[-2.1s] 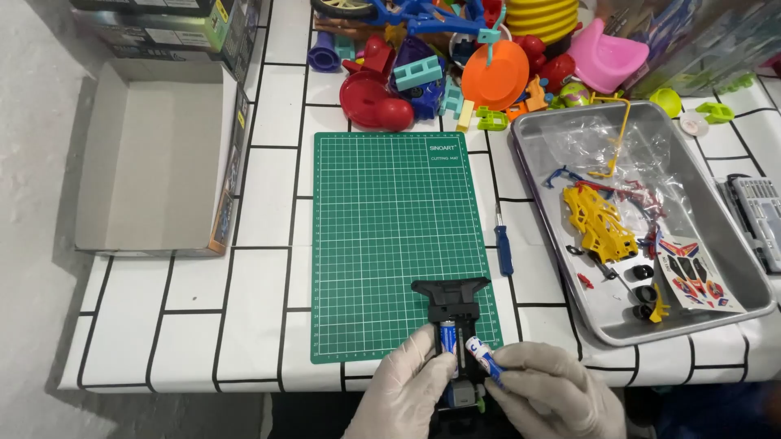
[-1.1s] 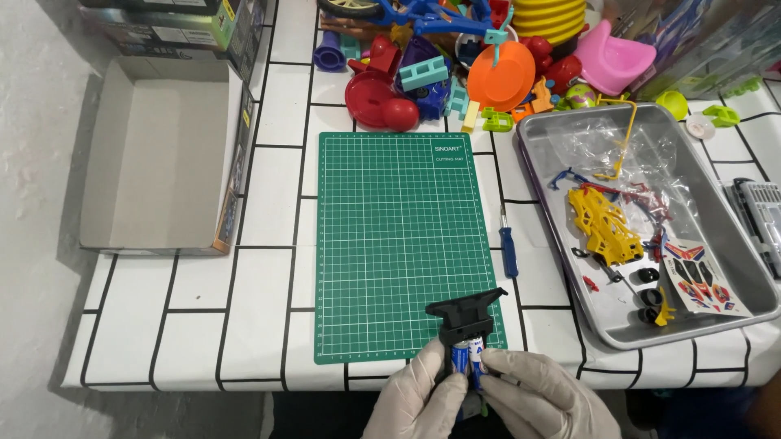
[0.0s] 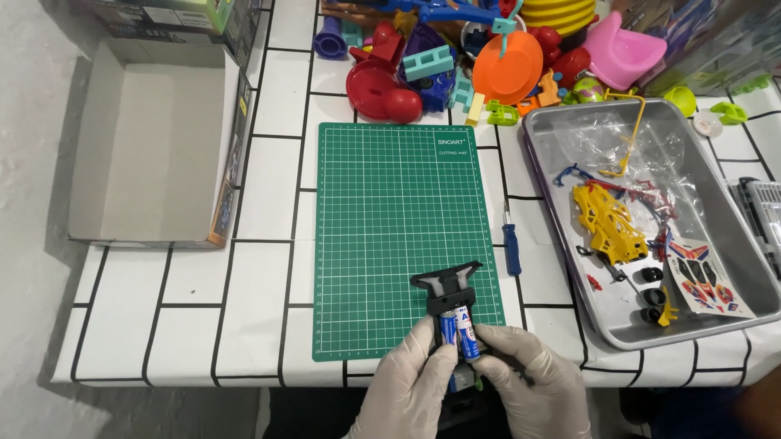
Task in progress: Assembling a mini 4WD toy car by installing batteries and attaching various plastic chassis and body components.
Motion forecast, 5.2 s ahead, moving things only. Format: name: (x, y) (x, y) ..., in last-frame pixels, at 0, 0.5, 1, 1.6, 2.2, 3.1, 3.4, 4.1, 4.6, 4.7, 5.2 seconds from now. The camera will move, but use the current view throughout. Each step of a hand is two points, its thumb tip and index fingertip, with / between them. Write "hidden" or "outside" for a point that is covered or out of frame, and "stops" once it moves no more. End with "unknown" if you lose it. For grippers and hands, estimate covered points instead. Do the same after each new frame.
black toy car chassis: (456, 334) (452, 327) (460, 338) (467, 364) (469, 374) (474, 325) (470, 263) (459, 248) stops
blue and white AA battery: (448, 332) (443, 323) (452, 335) (459, 366) (462, 377) (469, 316) (466, 248) (455, 235) stops
blue and white AA battery: (466, 333) (460, 325) (467, 337) (475, 365) (478, 376) (485, 317) (480, 251) (470, 236) stops
left hand: (455, 340)/(470, 297) (450, 333)/(468, 296) (457, 344)/(482, 318) (487, 381)/(498, 342) (488, 394)/(499, 382) (492, 336)/(503, 335) (489, 265)/(493, 258) (476, 244)/(481, 260) (476, 244)/(480, 260) (474, 241)/(478, 255) (473, 242)/(478, 253)
right hand: (477, 363)/(482, 329) (468, 354)/(474, 323) (468, 362)/(481, 347) (494, 346)/(488, 333) (491, 352)/(485, 346) (495, 293)/(496, 306) (471, 228)/(475, 242) (462, 208)/(453, 217) (457, 205)/(469, 228) (456, 208)/(464, 235) (454, 211)/(486, 227)

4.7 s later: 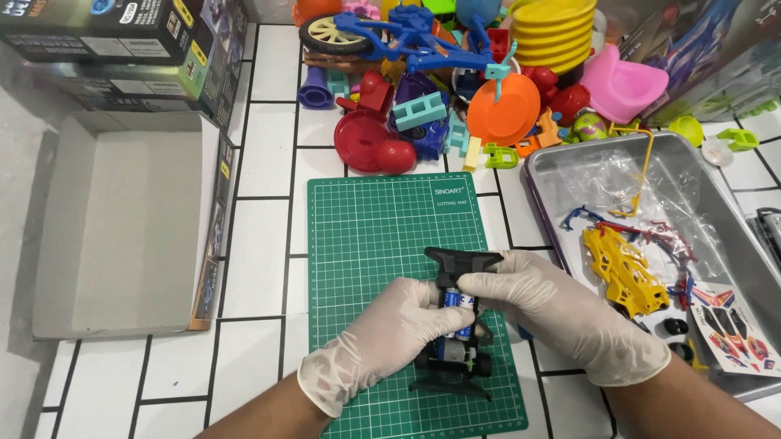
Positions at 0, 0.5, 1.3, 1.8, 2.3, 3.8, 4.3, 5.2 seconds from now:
black toy car chassis: (456, 318) (457, 320) (445, 299) (431, 284) (436, 283) (438, 265) (436, 266) (432, 257)
blue and white AA battery: (450, 301) (451, 303) (438, 277) (428, 257) (431, 264) (438, 253) (443, 254) (582, 240)
blue and white AA battery: (466, 302) (467, 306) (453, 284) (438, 273) (442, 274) (471, 273) (477, 271) hidden
left hand: (475, 315)/(481, 328) (474, 317)/(481, 326) (463, 298)/(467, 301) (437, 266)/(450, 275) (443, 271)/(456, 264) (434, 258)/(458, 256) (431, 254)/(450, 260) (422, 253)/(444, 246)
right hand: (453, 280)/(465, 310) (451, 282)/(487, 301) (478, 263)/(463, 256) (444, 293)/(438, 256) (444, 299)/(444, 255) (437, 275)/(447, 278) (446, 275)/(459, 284) (586, 254)/(576, 267)

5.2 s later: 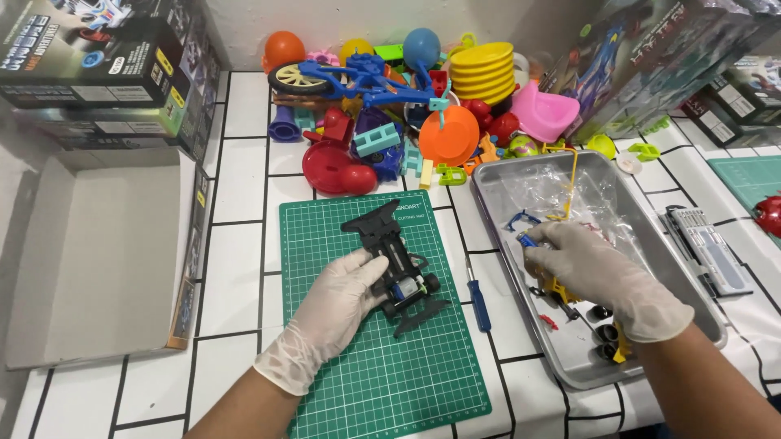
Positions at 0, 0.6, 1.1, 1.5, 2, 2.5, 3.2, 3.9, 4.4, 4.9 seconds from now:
black toy car chassis: (395, 262) (397, 266) (397, 267) (397, 268) (402, 269) (406, 269) (414, 275) (412, 278) (408, 271) (405, 275)
blue and white AA battery: (528, 243) (515, 243) (511, 248) stops
small black plastic clip: (569, 309) (569, 309) (569, 309) (564, 309) (576, 295) (448, 275) (411, 274) (408, 275) (401, 267) (402, 271)
left hand: (386, 259)/(406, 252) (387, 260)/(407, 254) (387, 260)/(406, 256) (387, 260)/(406, 255) (391, 261)/(411, 257) (397, 274)/(418, 260) (407, 282)/(425, 254) (404, 275)/(421, 255) (394, 267)/(414, 250) (405, 273)/(413, 246)
right hand: (528, 251)/(523, 264) (518, 249)/(520, 236) (566, 328)/(566, 305) (572, 327)/(559, 304) (589, 305)/(576, 289) (471, 281)/(463, 272) (435, 271)/(425, 269) (431, 271)/(429, 271) (427, 275)/(422, 255) (426, 274)/(419, 260)

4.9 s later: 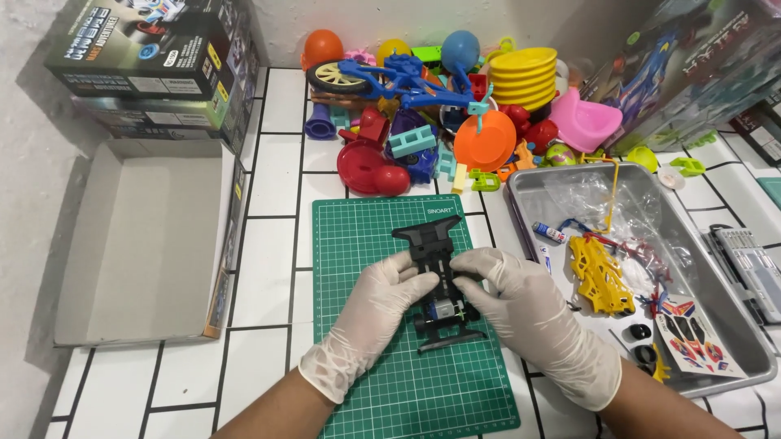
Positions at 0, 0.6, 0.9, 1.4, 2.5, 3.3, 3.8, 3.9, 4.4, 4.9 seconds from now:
left hand: (439, 278)/(447, 251) (446, 280)/(450, 256) (443, 278)/(451, 255) (438, 270)/(442, 246) (426, 263)/(447, 249) (439, 282)/(464, 257) (426, 271)/(457, 265) (427, 274)/(450, 248) stops
right hand: (459, 281)/(453, 266) (453, 282)/(451, 273) (458, 273)/(458, 271) (452, 279)/(448, 276) (470, 276)/(456, 275) (447, 299)/(421, 286) (482, 282)/(456, 262) (535, 248)/(510, 239) (581, 287)/(612, 266) (604, 295)/(621, 244)

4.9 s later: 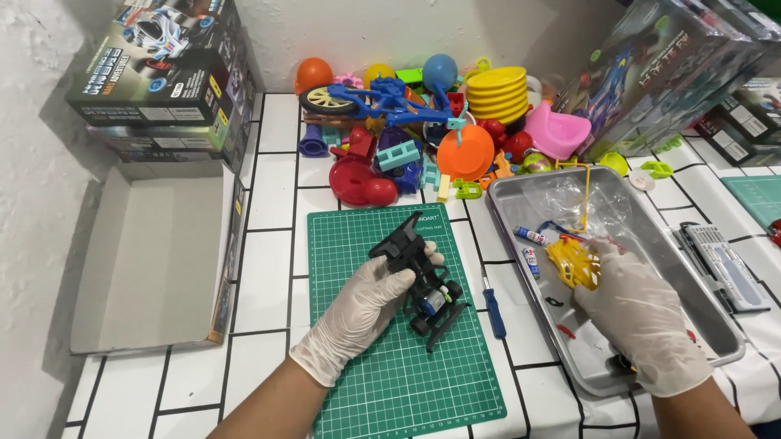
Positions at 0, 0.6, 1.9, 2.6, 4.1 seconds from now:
black toy car chassis: (420, 277) (420, 278) (431, 307) (431, 317) (435, 322)
yellow toy car body shell: (576, 265) (583, 283) (454, 300) (446, 310) (442, 310)
left hand: (413, 272)/(431, 244) (411, 271)/(430, 244) (435, 310)/(446, 271) (434, 332)/(445, 283) (435, 335)/(450, 287)
right hand: (582, 289)/(596, 241) (580, 307)/(586, 269) (461, 348)/(473, 277) (457, 363)/(467, 290) (440, 366)/(465, 295)

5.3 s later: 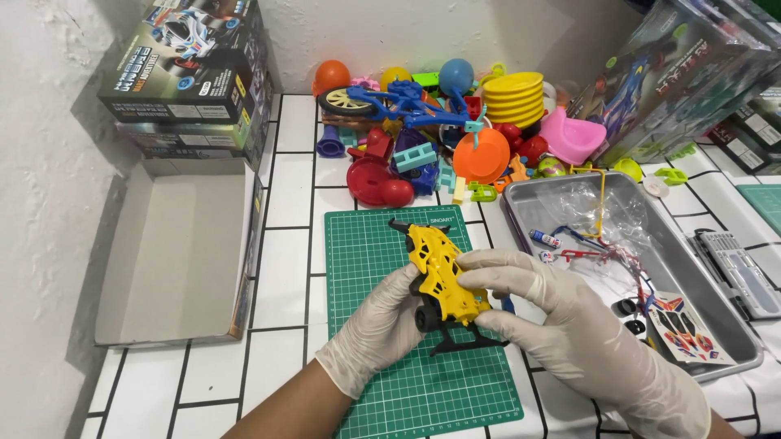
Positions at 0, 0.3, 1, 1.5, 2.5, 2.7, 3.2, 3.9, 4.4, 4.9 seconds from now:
black toy car chassis: (442, 300) (433, 288) (465, 275) (472, 347) (462, 365) (457, 372) (482, 416) stops
yellow toy car body shell: (444, 273) (437, 264) (463, 253) (474, 327) (462, 343) (458, 353) (489, 393) (481, 396) (484, 400) (478, 397)
left hand: (416, 264)/(451, 254) (405, 255)/(442, 242) (416, 273)/(434, 297) (462, 337)/(466, 310) (446, 309)/(488, 334) (431, 331)/(470, 324) (451, 368)/(513, 356) (449, 372)/(508, 358) (478, 392)/(531, 371) (480, 395)/(507, 382)
right hand: (480, 318)/(464, 281) (467, 366)/(453, 259) (476, 293)/(492, 245) (470, 353)/(474, 298) (487, 403)/(502, 366) outside/(500, 382) outside/(527, 408) outside/(526, 422) outside/(523, 425) outside/(510, 423)

